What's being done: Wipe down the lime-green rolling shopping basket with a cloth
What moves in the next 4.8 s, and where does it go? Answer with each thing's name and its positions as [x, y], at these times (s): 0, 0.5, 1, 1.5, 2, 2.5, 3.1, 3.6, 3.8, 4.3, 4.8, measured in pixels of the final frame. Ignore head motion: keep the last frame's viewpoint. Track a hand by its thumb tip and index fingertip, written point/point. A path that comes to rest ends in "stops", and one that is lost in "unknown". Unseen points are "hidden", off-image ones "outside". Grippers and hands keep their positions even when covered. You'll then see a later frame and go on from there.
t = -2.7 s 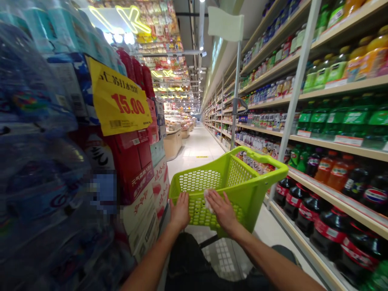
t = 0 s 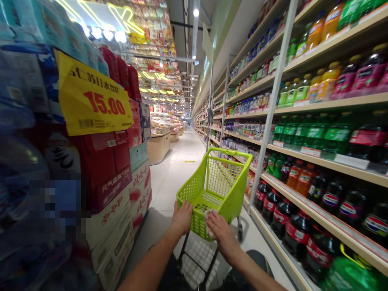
small white cloth: [208, 218] [211, 213] [210, 217] [209, 217] [210, 216] [218, 214] [216, 231] [236, 220] [237, 235] [241, 236] [210, 213]
left hand: [187, 220]/[193, 205] [192, 224]/[198, 206] [195, 229]/[201, 209] [194, 232]/[201, 211] [192, 234]/[200, 211] unknown
right hand: [214, 227]/[205, 219] [220, 217]/[212, 208] [219, 220]/[210, 209] [220, 220]/[211, 208] [220, 221]/[211, 210] [224, 221]/[217, 209] [221, 237]/[213, 226] [241, 234]/[234, 220] [246, 241]/[234, 227] [250, 239]/[239, 225] [220, 218]/[212, 208]

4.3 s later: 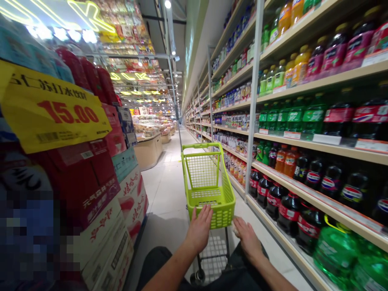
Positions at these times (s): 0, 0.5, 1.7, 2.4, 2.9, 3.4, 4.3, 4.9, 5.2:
small white cloth: [235, 226] [203, 209] [226, 202] [206, 208] [220, 205] hidden hidden hidden hidden
left hand: [202, 229]/[211, 209] [192, 225]/[197, 206] [193, 230]/[196, 209] [194, 221]/[196, 204] [221, 207]/[219, 202] [203, 207]/[206, 202] [196, 209]/[200, 202] [207, 210]/[210, 204] [198, 208]/[201, 203]
right hand: [243, 227]/[232, 215] [213, 213]/[204, 204] [229, 209]/[220, 199] [214, 212]/[207, 201] [224, 217]/[216, 204] [231, 218]/[222, 200] [229, 219]/[225, 201] [228, 221]/[222, 203] [229, 221]/[222, 203]

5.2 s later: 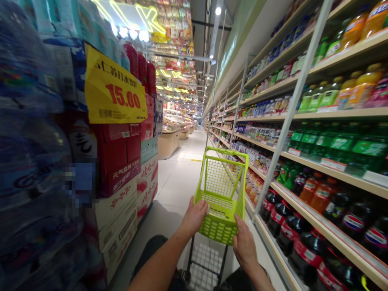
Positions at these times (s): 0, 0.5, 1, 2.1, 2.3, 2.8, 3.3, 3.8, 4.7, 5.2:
lime-green rolling shopping basket: [221, 196] [221, 195] [221, 194] [213, 197] [210, 198] [212, 206] [218, 206] [218, 212] [217, 207] [222, 211]
small white cloth: hidden hidden [222, 215] [214, 195] [213, 197] [211, 202] [205, 183] [193, 176] [189, 174] [197, 181]
right hand: [238, 236]/[234, 215] [229, 230]/[225, 214] [236, 230]/[236, 215] [237, 222]/[234, 221] [241, 224]/[236, 227] [230, 222]/[227, 216] [248, 221]/[242, 217] [251, 222]/[245, 218] [248, 223]/[243, 217] [248, 224]/[245, 220]

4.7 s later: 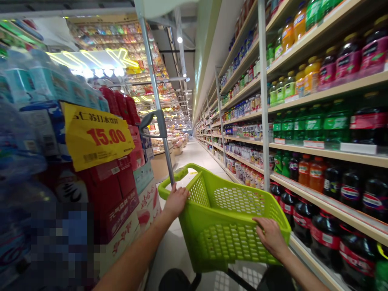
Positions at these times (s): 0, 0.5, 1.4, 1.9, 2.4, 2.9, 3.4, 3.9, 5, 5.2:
lime-green rolling shopping basket: [223, 220] [229, 222] [229, 227] [219, 224] [217, 224] [213, 221] [211, 220] [213, 223] stops
small white cloth: [187, 194] [197, 199] [216, 208] [195, 211] [223, 215] [253, 212] [251, 211] [246, 211] [162, 148] [171, 191]
left hand: [187, 195]/[190, 193] [191, 200]/[192, 197] [218, 213]/[216, 204] [183, 219]/[189, 204] [186, 219]/[192, 202] [188, 218]/[192, 201] [189, 218]/[192, 202] [191, 221]/[194, 203] [167, 216]/[170, 198] [168, 218]/[170, 198]
right hand: [258, 227]/[252, 222] [258, 228]/[254, 224] [235, 218]/[231, 210] [200, 217]/[193, 207] [233, 221]/[225, 212] [258, 217]/[250, 210] [256, 216]/[248, 210] [250, 217]/[242, 209] [167, 163]/[158, 159] [175, 195]/[168, 193]

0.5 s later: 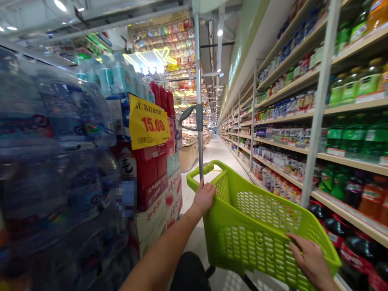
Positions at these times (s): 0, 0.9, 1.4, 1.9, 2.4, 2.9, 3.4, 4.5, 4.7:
lime-green rolling shopping basket: [255, 226] [254, 230] [244, 224] [241, 224] [237, 220] [235, 218] [237, 222] [241, 224] [241, 222]
small white cloth: [223, 194] [242, 208] [219, 205] [249, 217] [285, 224] [283, 223] [276, 222] [199, 138] [201, 180]
left hand: [217, 194]/[218, 191] [244, 213]/[243, 204] [208, 208]/[215, 196] [211, 210]/[218, 196] [212, 208]/[218, 195] [214, 209]/[218, 195] [216, 213]/[220, 197] [194, 202]/[198, 186] [195, 203]/[198, 187]
right hand: [290, 244]/[284, 238] [263, 224]/[258, 215] [224, 212]/[219, 200] [259, 227]/[251, 215] [292, 232]/[281, 222] [289, 230]/[279, 221] [281, 229]/[271, 218] [202, 153]/[194, 148] [204, 184]/[198, 181]

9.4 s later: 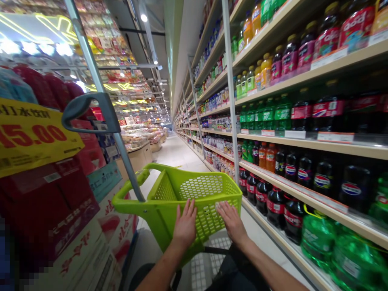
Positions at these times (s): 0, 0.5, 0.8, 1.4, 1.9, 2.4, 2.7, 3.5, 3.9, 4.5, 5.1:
lime-green rolling shopping basket: [184, 210] [182, 208] [181, 210] [183, 208] [184, 208] [185, 210] [185, 214] [185, 216] [185, 216] [179, 220] [180, 216]
small white cloth: [218, 208] [225, 194] [236, 212] [238, 194] [208, 195] [194, 199] [183, 212] [149, 220] [137, 232] [121, 182] [125, 190]
left hand: [193, 225]/[197, 208] [192, 227]/[196, 213] [192, 227]/[196, 214] [193, 228]/[198, 213] [188, 233]/[193, 213] [166, 229]/[171, 208] [140, 222]/[142, 201] [126, 228]/[127, 205] [116, 223]/[120, 200] [117, 223]/[123, 199] [118, 221]/[124, 199]
right hand: [228, 219]/[216, 209] [234, 210]/[224, 199] [246, 218]/[234, 206] [242, 210]/[235, 195] [218, 212]/[207, 201] [206, 215]/[192, 205] [198, 223]/[183, 215] [163, 226]/[145, 222] [145, 235]/[133, 234] [135, 185]/[117, 185] [135, 191]/[122, 191]

